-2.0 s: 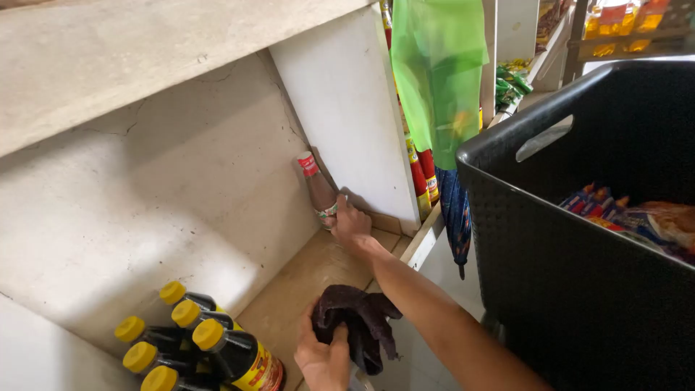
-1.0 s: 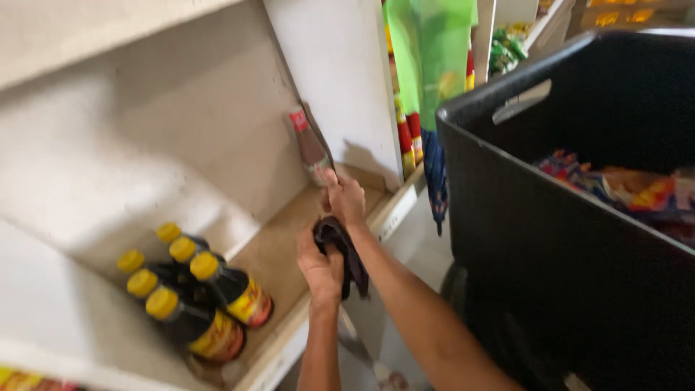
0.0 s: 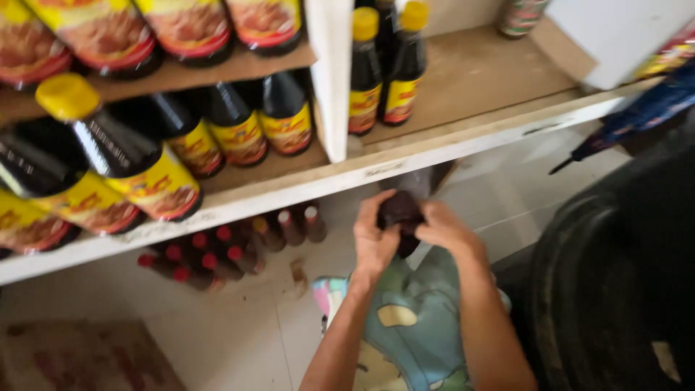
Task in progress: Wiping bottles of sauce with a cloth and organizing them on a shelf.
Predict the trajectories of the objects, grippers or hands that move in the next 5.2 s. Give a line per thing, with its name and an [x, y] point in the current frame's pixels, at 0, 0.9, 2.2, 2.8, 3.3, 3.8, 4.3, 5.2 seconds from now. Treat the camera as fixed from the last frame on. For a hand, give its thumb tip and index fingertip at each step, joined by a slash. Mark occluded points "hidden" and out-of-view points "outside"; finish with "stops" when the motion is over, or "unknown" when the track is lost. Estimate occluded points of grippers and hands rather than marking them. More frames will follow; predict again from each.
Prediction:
dark purple cloth: [402, 217] [398, 213] [387, 202] [364, 232] [387, 225] [409, 247] [367, 256] [365, 243]
red-capped brown sauce bottle: [315, 224] [315, 224] [345, 211] [336, 221] [334, 236] [333, 249] [320, 254] [336, 254]
left hand: [390, 221]/[388, 193] [326, 275]/[322, 268] [338, 227]/[326, 205] [325, 222]/[321, 210] [284, 247]/[281, 223] [280, 241]/[286, 209] [341, 268]/[299, 235] [378, 296]/[318, 241]
right hand: [407, 230]/[401, 208] [407, 209]/[407, 194] [346, 219]/[371, 171] [353, 205]/[360, 202] [392, 186]/[376, 197] [375, 232]/[334, 232] [331, 232]/[331, 229] [340, 221]/[329, 206]

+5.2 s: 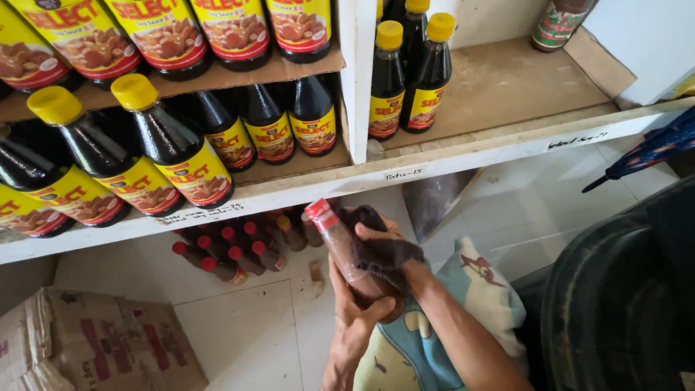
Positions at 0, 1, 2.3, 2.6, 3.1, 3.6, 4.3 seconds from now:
dark purple cloth: [380, 250] [369, 256] [391, 241] [399, 240] [413, 237] [427, 223] [506, 204]
red-capped brown sauce bottle: [352, 258] [344, 245] [366, 244] [367, 233] [384, 225] [399, 248] [479, 165]
left hand: [391, 302]/[335, 245] [391, 295]/[333, 244] [394, 289]/[343, 239] [399, 283]/[350, 227] [412, 271]/[360, 219] [410, 277]/[381, 227] [499, 209]/[467, 145]
right hand: [357, 227]/[347, 212] [366, 278]/[351, 203] [385, 214]/[378, 218] [382, 223]/[381, 206] [408, 207]/[401, 203] [414, 207]/[419, 197] [516, 182]/[501, 173]

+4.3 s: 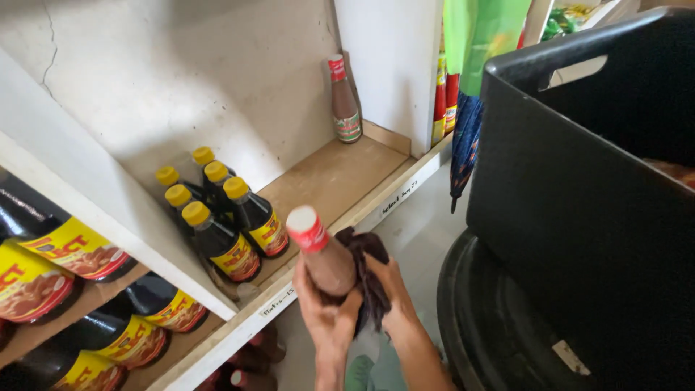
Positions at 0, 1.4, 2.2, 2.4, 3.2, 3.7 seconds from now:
dark purple cloth: [367, 274] [392, 169] [411, 176] stops
red-capped brown sauce bottle: [326, 258] [350, 128] [352, 111] [353, 112] [358, 107] [360, 103]
left hand: [357, 287]/[303, 252] [362, 162]/[346, 139] [364, 144]/[342, 130] [364, 143]/[342, 128] [372, 141]/[344, 121] [369, 142]/[346, 119]
right hand: [362, 254]/[351, 250] [362, 153]/[370, 121] [367, 173]/[369, 140] [365, 175]/[372, 140] [368, 171]/[375, 161] [373, 167]/[377, 161]

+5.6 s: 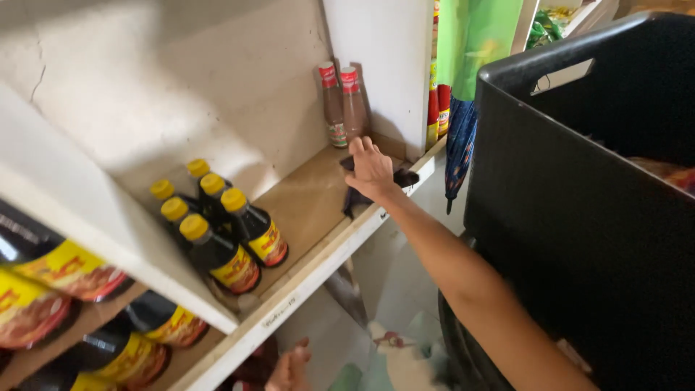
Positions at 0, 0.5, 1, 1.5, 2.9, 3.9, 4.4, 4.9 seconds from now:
dark purple cloth: [369, 187] [307, 307] [286, 382] [286, 379] outside outside outside outside
red-capped brown sauce bottle: hidden outside outside hidden [270, 380] outside [252, 389] [266, 375]
left hand: [303, 347]/[306, 344] outside outside [252, 377]/[229, 380] outside outside outside outside/[260, 375]
right hand: [350, 175]/[352, 151] [316, 276]/[328, 267] [278, 350]/[292, 344] [277, 351]/[290, 346] [262, 376]/[262, 361] [278, 389]/[268, 380] outside/[260, 385] outside/[253, 387]

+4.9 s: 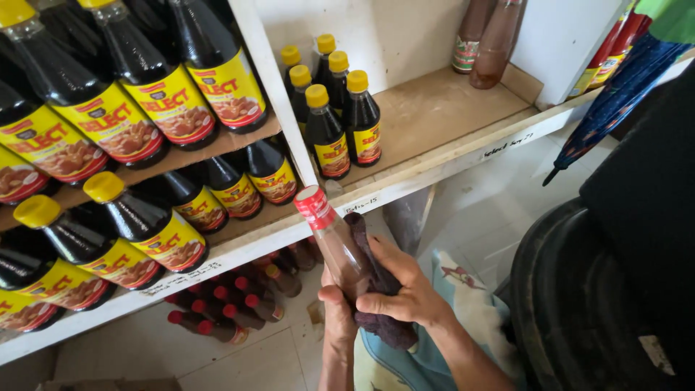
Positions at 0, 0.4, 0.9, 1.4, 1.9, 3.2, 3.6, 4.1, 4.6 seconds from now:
dark purple cloth: [380, 293] [407, 292] [416, 257] [439, 243] [452, 235] [470, 156] [487, 134] [498, 123] [511, 128]
red-capped brown sauce bottle: [341, 250] [366, 248] [373, 210] [409, 178] [453, 117] [498, 68] [502, 53] [508, 49] [513, 44]
left hand: [321, 297]/[349, 241] [357, 273]/[385, 209] [367, 232]/[390, 208] [439, 204]/[413, 173] [483, 139]/[445, 104] [499, 110]/[479, 82] [503, 99]/[480, 85] [484, 99]/[480, 72] [487, 94]/[478, 77]
right hand: [361, 301]/[356, 239] [404, 258]/[402, 246] [410, 259]/[395, 233] [463, 210]/[448, 207] [477, 206]/[459, 201] [484, 126]/[497, 115] [489, 125]/[498, 114] [496, 87]/[517, 85] [497, 90]/[524, 81]

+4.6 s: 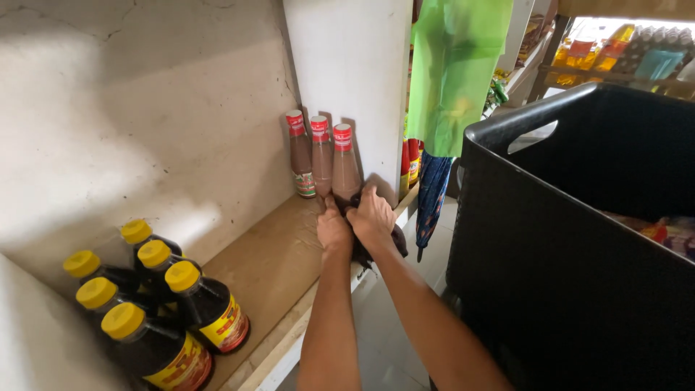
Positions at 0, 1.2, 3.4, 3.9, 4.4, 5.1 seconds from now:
dark purple cloth: [375, 239] [372, 243] outside outside outside outside
left hand: [343, 209]/[330, 196] [347, 207]/[330, 181] unknown
right hand: [348, 210]/[367, 196] [349, 204]/[367, 197] outside outside outside outside

